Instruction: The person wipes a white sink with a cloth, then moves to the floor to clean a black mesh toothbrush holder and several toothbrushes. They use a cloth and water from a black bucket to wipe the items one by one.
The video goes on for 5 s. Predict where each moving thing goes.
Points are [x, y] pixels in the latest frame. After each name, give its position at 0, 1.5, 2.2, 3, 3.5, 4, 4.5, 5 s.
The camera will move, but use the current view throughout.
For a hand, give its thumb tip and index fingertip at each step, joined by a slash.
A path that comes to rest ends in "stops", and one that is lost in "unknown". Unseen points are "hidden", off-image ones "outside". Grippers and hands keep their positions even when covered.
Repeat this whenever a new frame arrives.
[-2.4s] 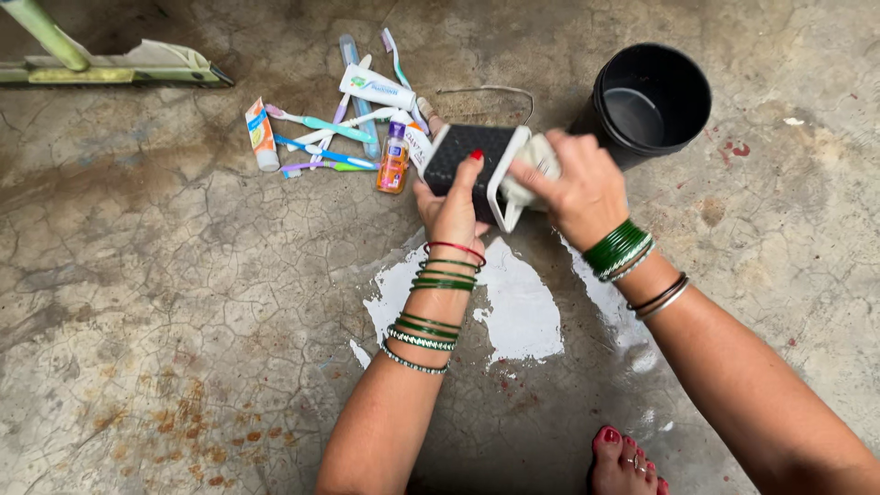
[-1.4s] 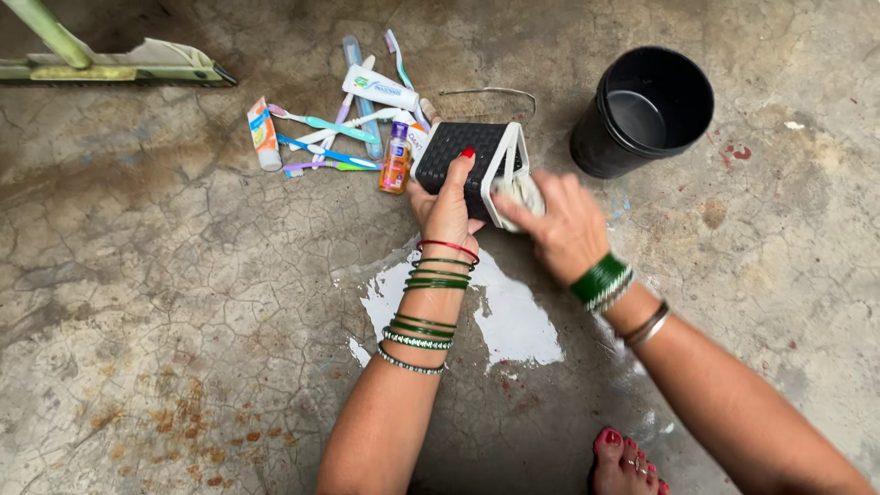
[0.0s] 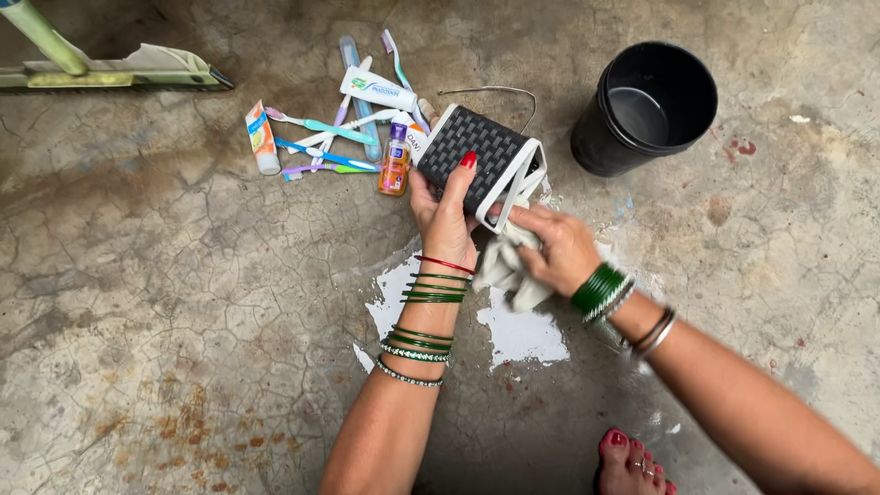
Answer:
black mesh toothbrush holder with white rim: [480, 164] [478, 148] [466, 162] [493, 174] [498, 148] [519, 147] [454, 156] [458, 165]
off-white cloth: [512, 264] [503, 230] [536, 191] [520, 263] [504, 250] [517, 243] [529, 251] [533, 177]
left hand: [466, 160]/[437, 140] [443, 167]/[435, 147] [425, 163]/[450, 150] [463, 170]/[464, 156] [449, 178]/[456, 174] [466, 165]/[479, 165] [426, 166]/[450, 150] [426, 164]/[463, 153]
right hand: [518, 239]/[493, 207] [502, 223]/[484, 200] [539, 199]/[545, 164] [513, 255]/[502, 234] [490, 242]/[474, 216] [511, 246]/[514, 222] [555, 245]/[511, 211] [549, 195]/[554, 163]

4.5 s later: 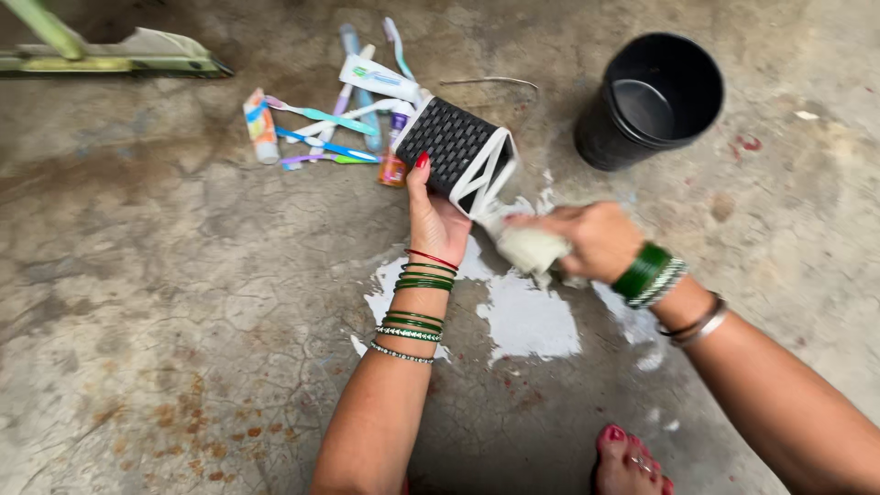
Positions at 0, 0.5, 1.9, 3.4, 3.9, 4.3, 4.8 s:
black mesh toothbrush holder with white rim: [455, 153] [459, 162] [489, 174] [468, 171] [438, 158] [491, 174] [492, 153]
off-white cloth: [531, 249] [535, 174] [525, 246] [492, 270] [557, 229] [510, 259] [506, 251]
left hand: [427, 163]/[452, 147] [427, 161]/[465, 150] [459, 168]/[455, 160] [444, 170]/[452, 159] [396, 156]/[424, 134] [460, 162]/[474, 150] [439, 160]/[466, 141]
right hand: [556, 243]/[512, 208] [551, 192]/[557, 160] [531, 222]/[526, 205] [500, 251]/[472, 206] [544, 225]/[528, 186] [507, 250]/[486, 208] [517, 240]/[490, 223]

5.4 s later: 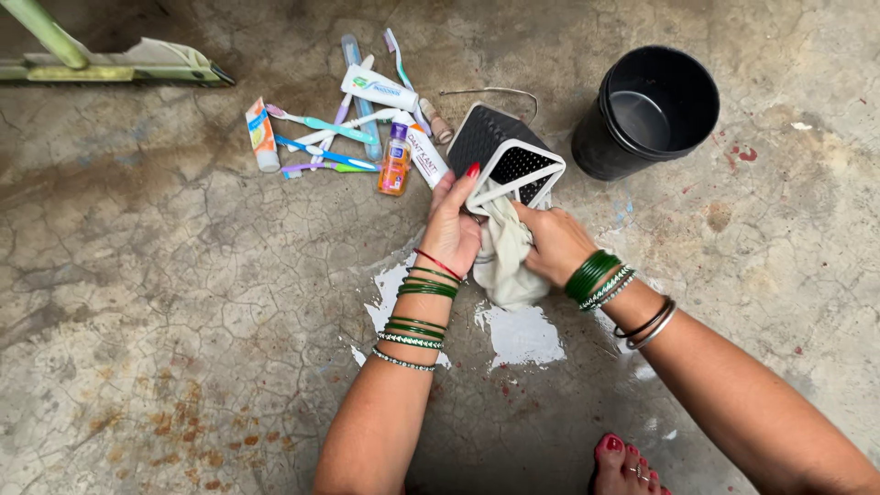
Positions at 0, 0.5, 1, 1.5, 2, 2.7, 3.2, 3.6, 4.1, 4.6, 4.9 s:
black mesh toothbrush holder with white rim: [503, 159] [509, 163] [524, 151] [508, 116] [442, 115] [502, 103] [484, 102] stops
off-white cloth: [506, 254] [546, 228] [549, 218] [558, 186] [563, 210] [573, 205] [792, 50] [648, 89] [630, 107] [640, 152] [647, 158]
left hand: [468, 174]/[462, 160] [503, 202]/[465, 163] [532, 194]/[456, 101] [516, 161]/[441, 91] [427, 159]/[401, 138] [508, 156]/[447, 105] [542, 176]/[515, 115] [620, 154]/[611, 97] [636, 178]/[616, 120] [650, 178]/[614, 118] [615, 179]/[620, 107]
right hand: [518, 242]/[503, 207] [542, 205]/[546, 187] [559, 186]/[542, 182] [572, 172]/[563, 154] [574, 190]/[562, 167] [581, 195]/[582, 159] [791, 39]/[874, 0] [653, 138]/[657, 81] [592, 135]/[595, 128] [626, 131]/[631, 108] [638, 147]/[623, 126]

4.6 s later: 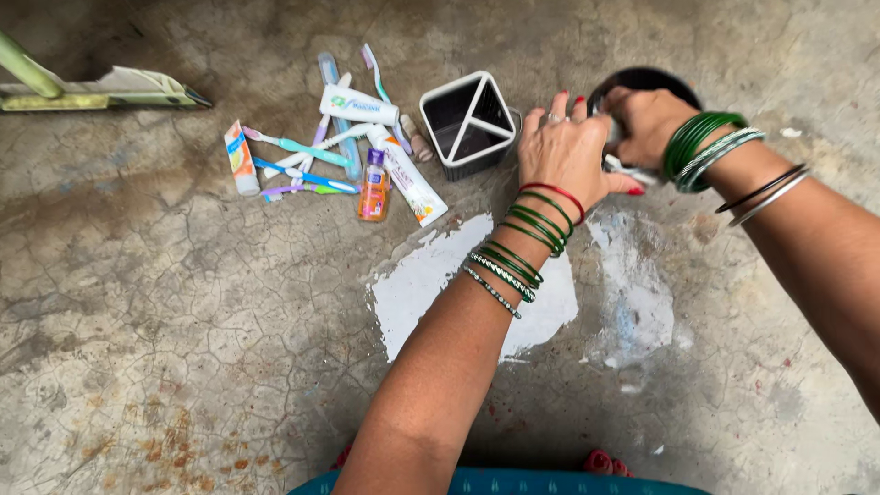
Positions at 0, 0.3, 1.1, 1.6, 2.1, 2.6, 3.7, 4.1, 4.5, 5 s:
off-white cloth: [626, 168] [633, 173] hidden hidden [609, 132] [598, 149] [611, 145] [654, 120] [624, 133] [621, 106]
left hand: [634, 195]/[598, 139] [602, 196]/[602, 129] [615, 213]/[574, 144] [603, 201]/[573, 94] [603, 206]/[570, 97] [602, 211]/[568, 103] [601, 214]/[568, 105] [658, 107]/[621, 67] [577, 85]/[608, 84] [562, 88]/[610, 75]
right hand: [611, 148]/[615, 126] [623, 163]/[608, 143] [605, 165]/[593, 138] [579, 172]/[579, 167] [598, 136]/[610, 138] [599, 129]/[596, 122] [622, 96]/[618, 120] [684, 67]/[685, 63] [605, 115]/[593, 99] [593, 85]/[598, 117]

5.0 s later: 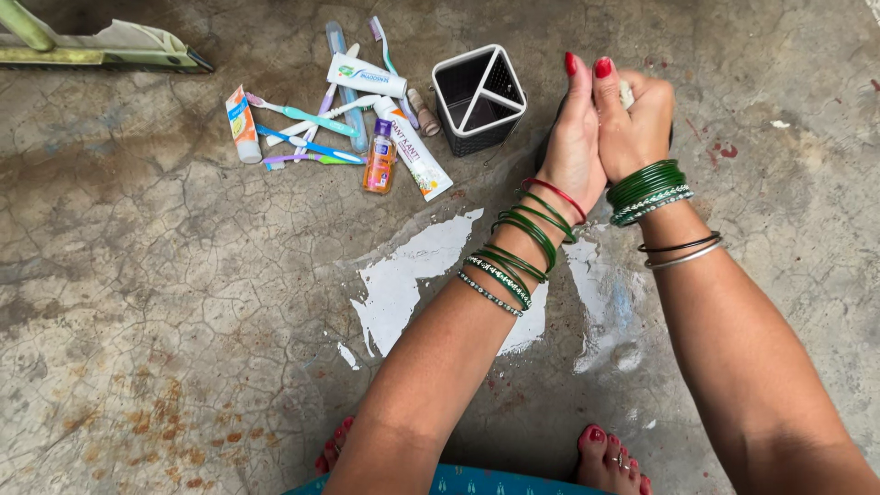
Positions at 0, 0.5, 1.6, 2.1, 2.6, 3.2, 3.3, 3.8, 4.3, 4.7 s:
off-white cloth: [626, 94] hidden hidden [414, 220] [477, 207] [471, 212] [459, 220] [465, 216] [505, 193] [500, 183]
blue and white toothbrush: [309, 146] [309, 146] [280, 156] [332, 196] [416, 215] [448, 183] [429, 191] [446, 209] [430, 196] [444, 207]
left hand: [567, 71]/[615, 62] [612, 78]/[631, 88] [318, 192]/[315, 178] [359, 194]/[362, 178] [435, 210]/[424, 175] [449, 199]/[442, 190] [449, 190]/[442, 169] [427, 187]/[426, 181] [386, 192]/[387, 188] [429, 216]/[420, 212]
right hand: [599, 70]/[601, 104] [592, 89]/[605, 113] [350, 187]/[356, 171] [396, 225]/[402, 200] [478, 207]/[471, 183] [469, 194]/[467, 193] [450, 209]/[450, 193] [463, 222]/[470, 207] [498, 199]/[506, 186] [509, 186]/[506, 155]

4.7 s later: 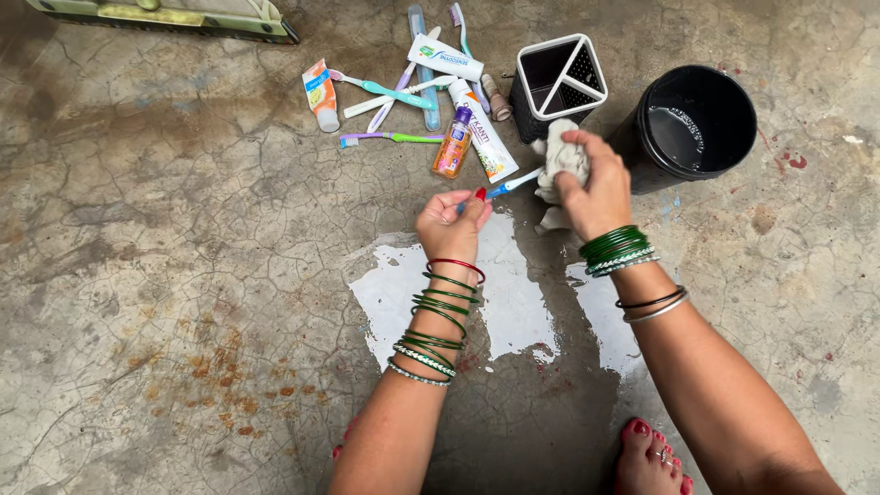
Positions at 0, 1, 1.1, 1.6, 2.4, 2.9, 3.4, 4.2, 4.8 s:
off-white cloth: [561, 168] [505, 191] [496, 203] [505, 186] [530, 176] [521, 177] [512, 185] [578, 149] [542, 164]
blue and white toothbrush: [503, 188] [516, 186] [509, 184] [525, 171] [532, 183] [530, 173] [529, 177] [515, 166] [517, 185]
left hand: [479, 198]/[470, 194] [501, 217]/[494, 206] [494, 217]/[491, 203] [499, 208]/[507, 193] [507, 203]/[513, 194] [503, 203]/[512, 194] [502, 206]/[513, 201] [483, 201]/[494, 194] [493, 211]/[501, 200]
right hand: [571, 171]/[571, 138] [516, 207]/[507, 189] [511, 215]/[499, 198] [522, 202]/[506, 184] [542, 185]/[527, 168] [529, 190]/[515, 173] [521, 201]/[505, 181] [584, 141]/[584, 114] [547, 169]/[537, 152]

